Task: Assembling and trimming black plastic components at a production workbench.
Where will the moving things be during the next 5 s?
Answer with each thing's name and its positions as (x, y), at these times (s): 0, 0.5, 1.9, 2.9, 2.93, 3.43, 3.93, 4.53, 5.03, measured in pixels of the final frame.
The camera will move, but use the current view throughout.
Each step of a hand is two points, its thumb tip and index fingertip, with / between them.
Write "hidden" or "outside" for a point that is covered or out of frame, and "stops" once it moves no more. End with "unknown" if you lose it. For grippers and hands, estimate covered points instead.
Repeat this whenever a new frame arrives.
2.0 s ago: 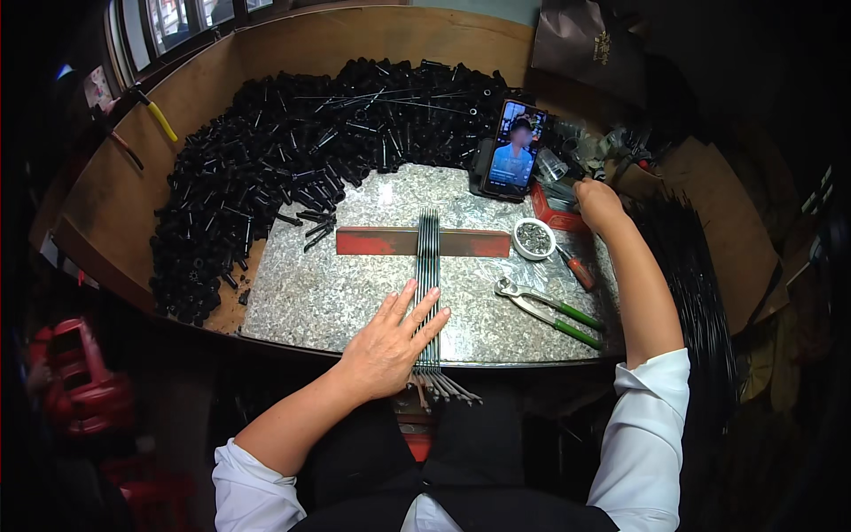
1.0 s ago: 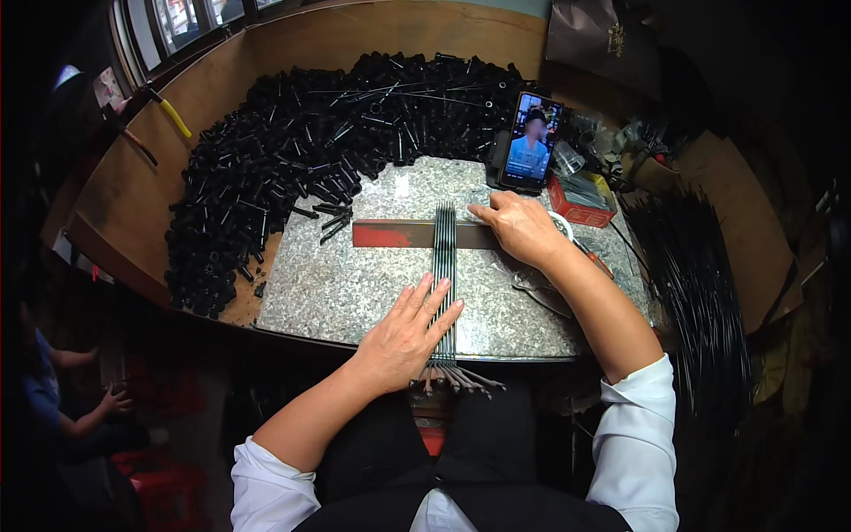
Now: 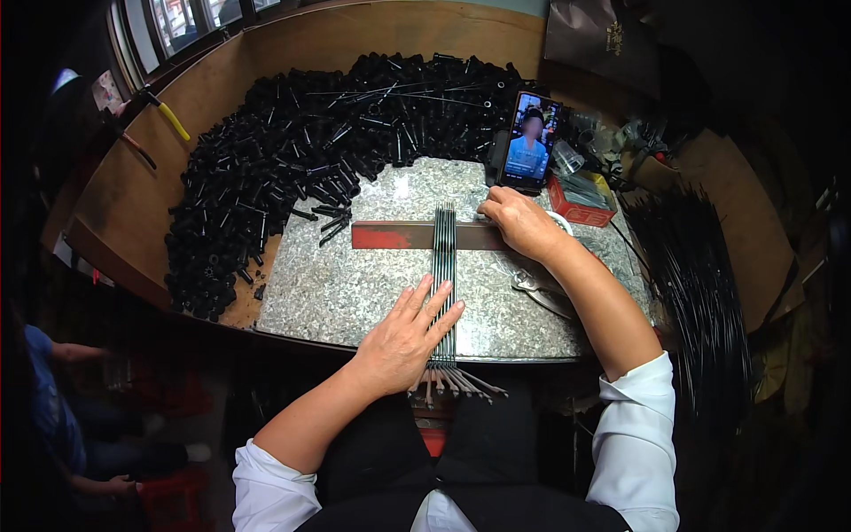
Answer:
bundle of black umbrella ribs: (444, 303) (443, 305) (450, 267) (441, 293) (440, 291) (441, 301) stops
left hand: (430, 350)/(459, 302) (436, 356)/(458, 302) (478, 364)/(468, 297) (451, 368)/(459, 301) (447, 367)/(457, 300) (427, 337)/(456, 302) (456, 368)/(451, 304) (429, 334)/(455, 303) (430, 334)/(456, 302)
right hand: (493, 218)/(490, 214) (492, 217)/(482, 210) (623, 181)/(620, 176) (601, 191)/(600, 183) (597, 195)/(591, 183) (494, 219)/(479, 207) (494, 218)/(479, 207) (486, 217)/(479, 211) unknown

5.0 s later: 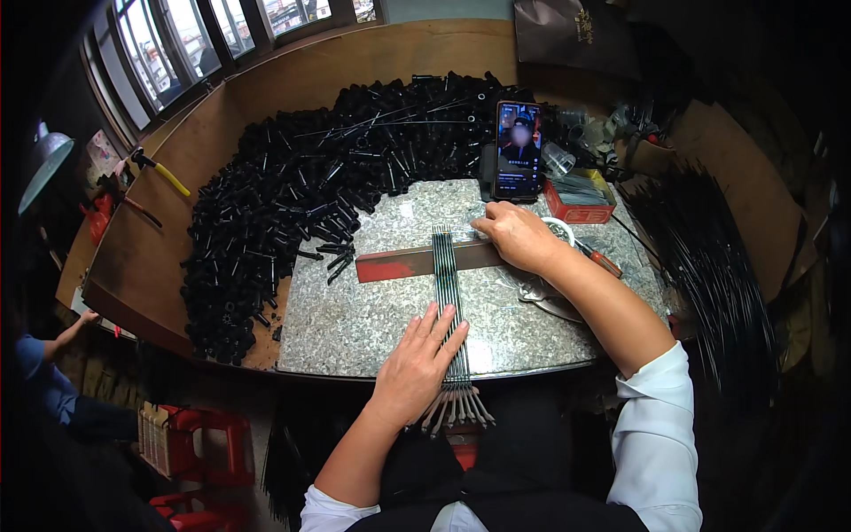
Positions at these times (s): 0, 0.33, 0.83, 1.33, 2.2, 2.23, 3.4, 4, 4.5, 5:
bundle of black umbrella ribs: (449, 323) (450, 323) (449, 323) (449, 324) (451, 324) (451, 324) (452, 326) (452, 324) (451, 326) (447, 362)
left hand: (444, 356)/(465, 323) (444, 356)/(465, 322) (444, 358)/(465, 323) (441, 359)/(464, 322) (442, 362)/(465, 323) (442, 362)/(465, 323) (444, 363)/(465, 323) (444, 364)/(466, 323) (446, 362)/(465, 323) (475, 434)/(479, 334)

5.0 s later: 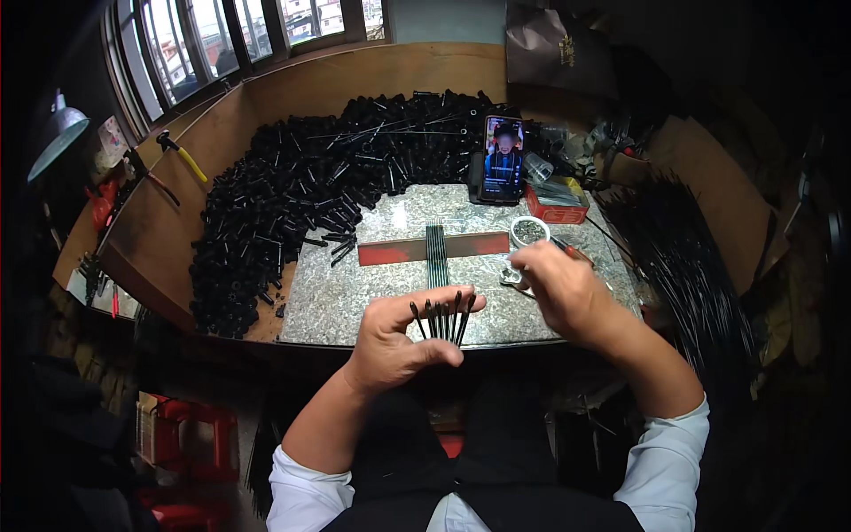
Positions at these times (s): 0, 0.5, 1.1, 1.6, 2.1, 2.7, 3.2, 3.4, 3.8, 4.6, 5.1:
bundle of black umbrella ribs: (440, 306) (445, 320) (440, 317) (440, 318) hidden hidden (445, 322) (448, 320) (446, 325) (452, 336) (460, 323)
thin metal wire: hidden (481, 305) (477, 300) (483, 300) (486, 302) (484, 301) (485, 304) (499, 302) (492, 315) (422, 336) hidden
left hand: (463, 367)/(467, 287) (467, 319)/(470, 297) (458, 311)/(463, 297) (459, 313)/(464, 299) unknown
right hand: (535, 271)/(522, 255) (538, 323)/(501, 302) (537, 312)/(496, 292) (536, 313)/(508, 294) (540, 314)/(509, 293) (542, 314)/(508, 295) (543, 313)/(507, 295) (545, 310)/(524, 290) (540, 320)/(516, 304) (459, 352)/(444, 317) (452, 263)/(461, 245)

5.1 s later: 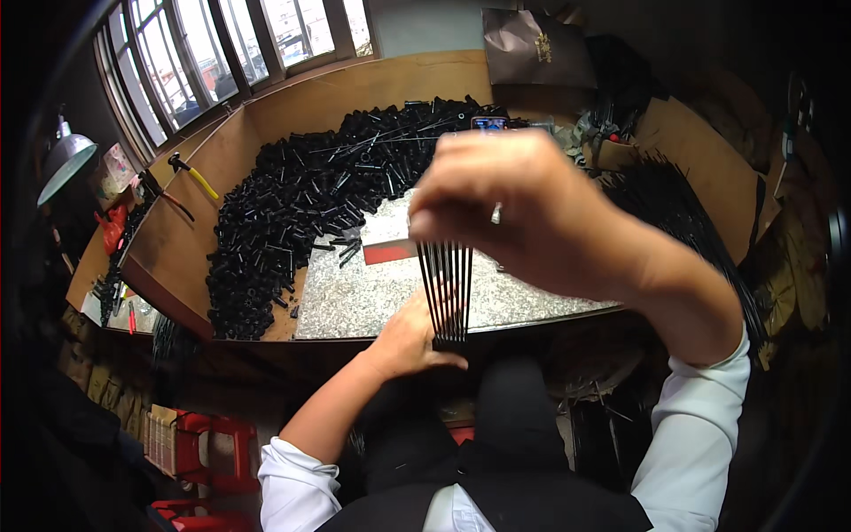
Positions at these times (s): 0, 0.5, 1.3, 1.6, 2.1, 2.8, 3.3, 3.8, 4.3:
bundle of black umbrella ribs: (448, 299) (448, 276) (438, 329) (536, 243) (459, 353) (460, 346) (451, 355) (452, 325) (462, 371)
thin metal wire: hidden (469, 345) (527, 324) (501, 333) (457, 348) (456, 346) (467, 354) hidden hidden
thin metal wire: hidden (472, 350) (536, 321) (507, 330) (457, 344) (456, 342) (467, 350) hidden hidden
left hand: (463, 361)/(465, 300) (458, 269)/(451, 272) (384, 325)/(408, 323) (467, 389)/(479, 382) (431, 378)/(441, 373) (407, 354)/(409, 348) (452, 316)/(443, 261) (491, 345)/(492, 302) (405, 323)/(388, 295)
right hand: (420, 230)/(426, 216) outside (479, 299)/(450, 309) (499, 246)/(488, 270) (443, 378)/(450, 377) (441, 387)/(450, 386) (437, 399)/(449, 390) (452, 368)/(442, 358) (448, 354)/(446, 357)

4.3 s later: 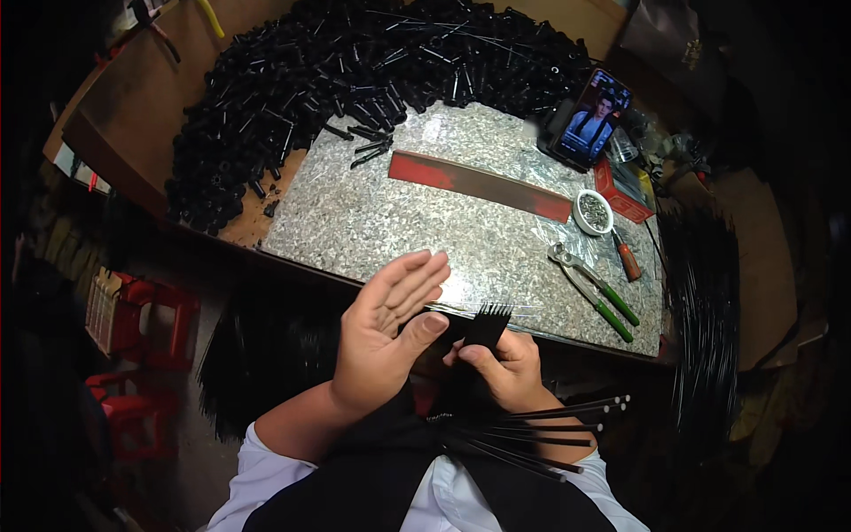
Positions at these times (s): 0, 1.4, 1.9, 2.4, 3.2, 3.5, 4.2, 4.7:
black plastic umbrella notch: hidden hidden hidden (445, 259) (462, 267) (463, 271) (469, 284) (468, 286)
left hand: (440, 316)/(421, 248) (340, 214)/(344, 191) (254, 190)/(258, 178) (439, 258)/(450, 229) (454, 265)/(469, 238) (454, 268)/(471, 242) (453, 287)/(474, 279) (463, 316)/(471, 284)

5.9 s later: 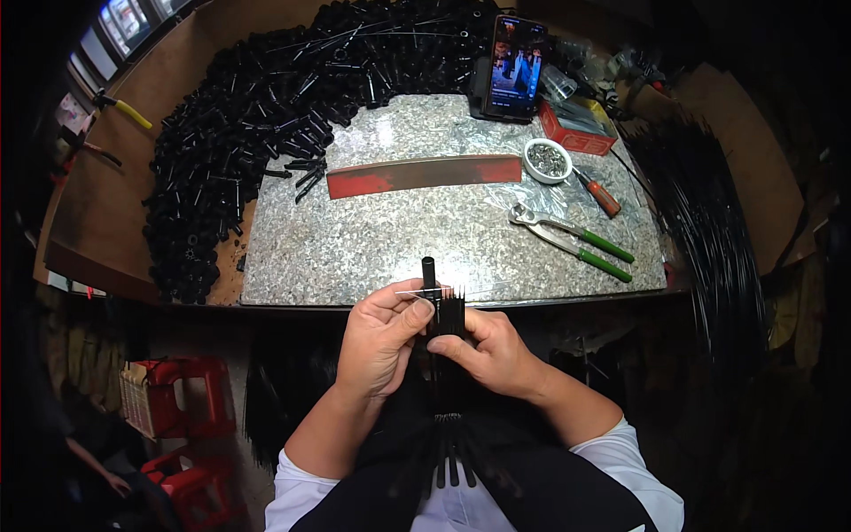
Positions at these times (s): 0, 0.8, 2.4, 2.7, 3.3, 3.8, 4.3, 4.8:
bundle of black umbrella ribs: (448, 370) (442, 362) (440, 365) (443, 358) (422, 338) (417, 339) (430, 345) (450, 364)
black plastic umbrella notch: (429, 279) (416, 273) (418, 278) (428, 276) (416, 272) (410, 270) (430, 273) (453, 289)
black plastic umbrella runner: hidden hidden hidden hidden hidden hidden (412, 143) (463, 233)
left hand: (424, 308)/(433, 283) (404, 290)/(437, 279) (400, 295)/(434, 278) (415, 290)/(445, 286) (402, 282)/(436, 264) (395, 281)/(432, 261) (416, 288)/(449, 265) (440, 300)/(469, 273)
right hand: (432, 343)/(439, 333) (426, 330)/(429, 336) (427, 334)/(425, 338) (438, 339)/(446, 341) (417, 115)/(418, 105) (395, 93)/(394, 91) (434, 116)/(425, 120) (476, 188)/(459, 194)

